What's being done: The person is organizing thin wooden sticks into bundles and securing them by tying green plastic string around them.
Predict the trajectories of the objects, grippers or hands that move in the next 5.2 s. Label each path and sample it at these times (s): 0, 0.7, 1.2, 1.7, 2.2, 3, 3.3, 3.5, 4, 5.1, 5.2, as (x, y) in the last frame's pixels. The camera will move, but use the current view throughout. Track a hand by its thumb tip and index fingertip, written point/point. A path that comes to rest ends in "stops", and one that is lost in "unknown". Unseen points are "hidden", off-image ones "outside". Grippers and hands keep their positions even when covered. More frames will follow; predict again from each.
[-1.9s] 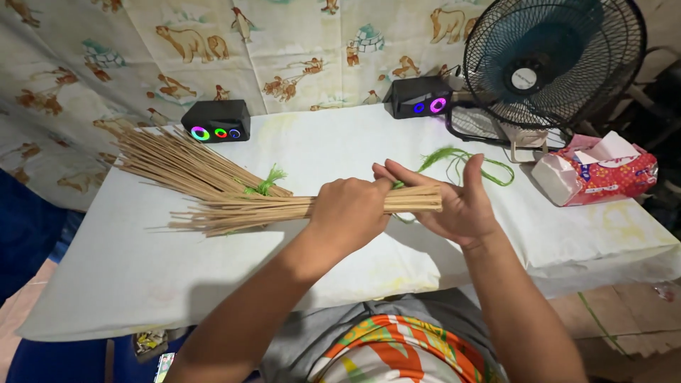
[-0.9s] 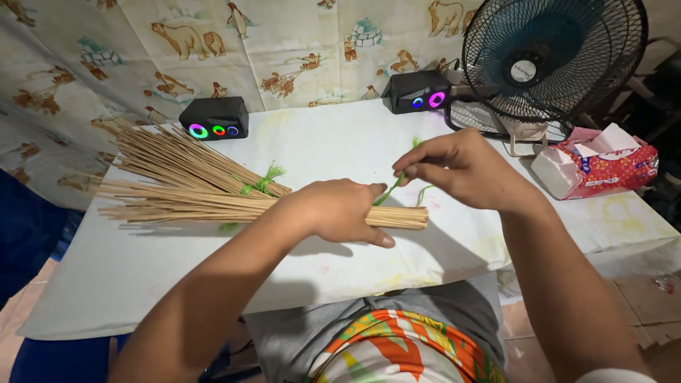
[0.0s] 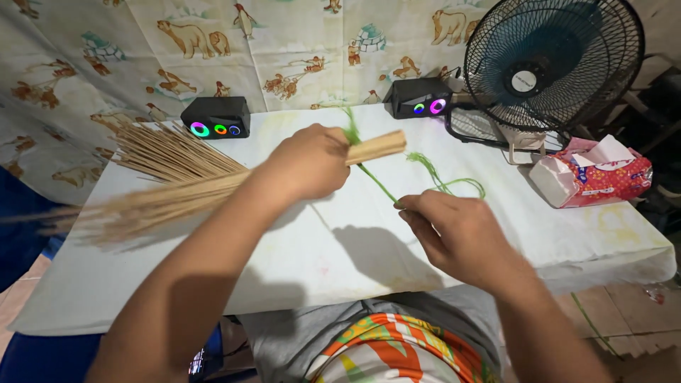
bundle of thin wooden sticks: (239, 185) (267, 183) (285, 192) (298, 199) (292, 193) (248, 191) (275, 198) (247, 194) (261, 207) (349, 257) (349, 258)
green plastic string: (383, 187) (386, 208) (399, 226) (405, 238) (408, 242) (376, 216) (387, 218) (373, 210) (379, 206) (397, 174) (390, 169)
left hand: (346, 167)/(345, 163) (352, 165)/(352, 179) (370, 184)/(381, 170) (377, 199)/(380, 192) (381, 200)/(381, 206) (348, 200)/(351, 202) (363, 197)/(363, 203) (347, 190)/(346, 201) (357, 204)/(352, 201) (395, 161)/(397, 196) (390, 160)/(390, 191)
right hand: (403, 211)/(395, 206) (382, 220)/(377, 220) (394, 225)/(385, 218) (399, 207)/(397, 215) (403, 202)/(397, 203) (411, 262)/(402, 258) (396, 235)/(386, 233) (405, 256)/(407, 261) (382, 233)/(378, 241) (408, 145)/(402, 164) (398, 144)/(394, 162)

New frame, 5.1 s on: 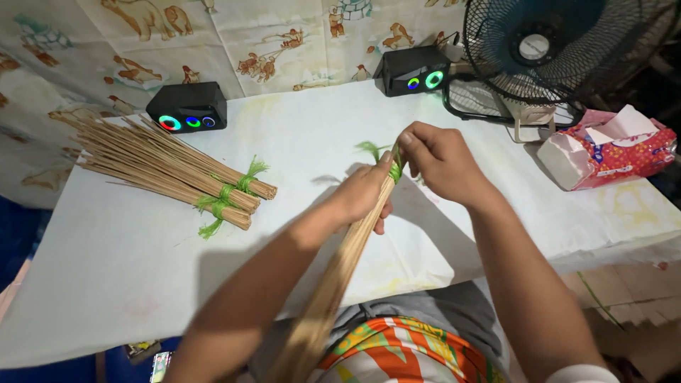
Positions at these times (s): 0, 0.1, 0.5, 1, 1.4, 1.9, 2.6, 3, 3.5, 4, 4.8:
green plastic string: (393, 167) (385, 161) (368, 168) (368, 158) (339, 160) (359, 159) (368, 161) (364, 158) (370, 161) (365, 157) (365, 156)
left hand: (389, 154)/(394, 191) (384, 151)/(386, 184) (364, 164)/(362, 161) (372, 166)/(373, 167) (349, 150)/(364, 141) (347, 153)/(348, 164) (357, 158)/(365, 163) (368, 171)/(365, 168) (361, 161)/(364, 157) (357, 159)/(363, 164) (360, 156)/(365, 156)
right hand: (404, 134)/(398, 156) (393, 132)/(389, 153) (377, 135)/(378, 154) (377, 141)/(370, 119) (356, 179)/(357, 167) (365, 162)/(362, 165) (365, 148)/(363, 146) (368, 149)/(365, 153) (372, 147)/(373, 157) (376, 156)/(370, 135) (372, 147)/(369, 165)

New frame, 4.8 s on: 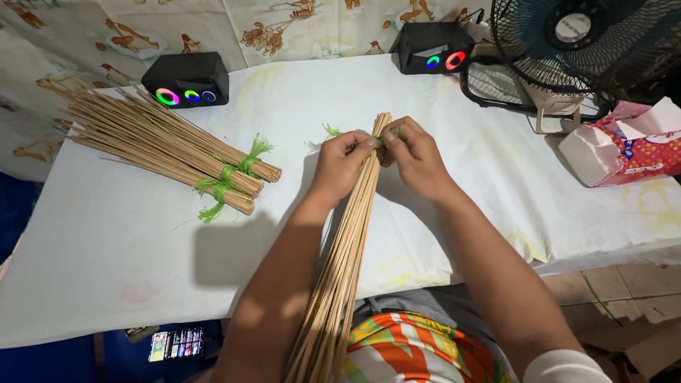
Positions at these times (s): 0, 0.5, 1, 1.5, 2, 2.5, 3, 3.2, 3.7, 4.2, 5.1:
bundle of thin wooden sticks: (345, 250) (342, 245) (339, 253) (377, 213) (398, 161) (368, 39) (337, 46) (331, 48) (330, 38) (323, 59) (113, 161)
green plastic string: (378, 143) (375, 135) (373, 149) (416, 105) (508, 105) (430, 161) (353, 175) (347, 175) (375, 178) (382, 177) (194, 203)
left hand: (372, 142)/(377, 142) (336, 126)/(337, 115) (340, 135)/(345, 129) (342, 132)/(313, 115) (339, 137)/(343, 126) (388, 142)/(375, 91) (391, 66)/(362, 43) (375, 69)/(361, 75) (383, 46)/(375, 59) (376, 61)/(354, 51) (158, 162)/(78, 158)
right hand: (387, 133)/(383, 152) (393, 134)/(386, 150) (399, 155)/(389, 130) (432, 131)/(426, 129) (515, 123)/(509, 103) (451, 167)/(440, 136) (395, 142)/(387, 123) (380, 156)/(379, 135) (346, 199)/(363, 135) (359, 188)/(366, 178) (362, 170)/(376, 131)

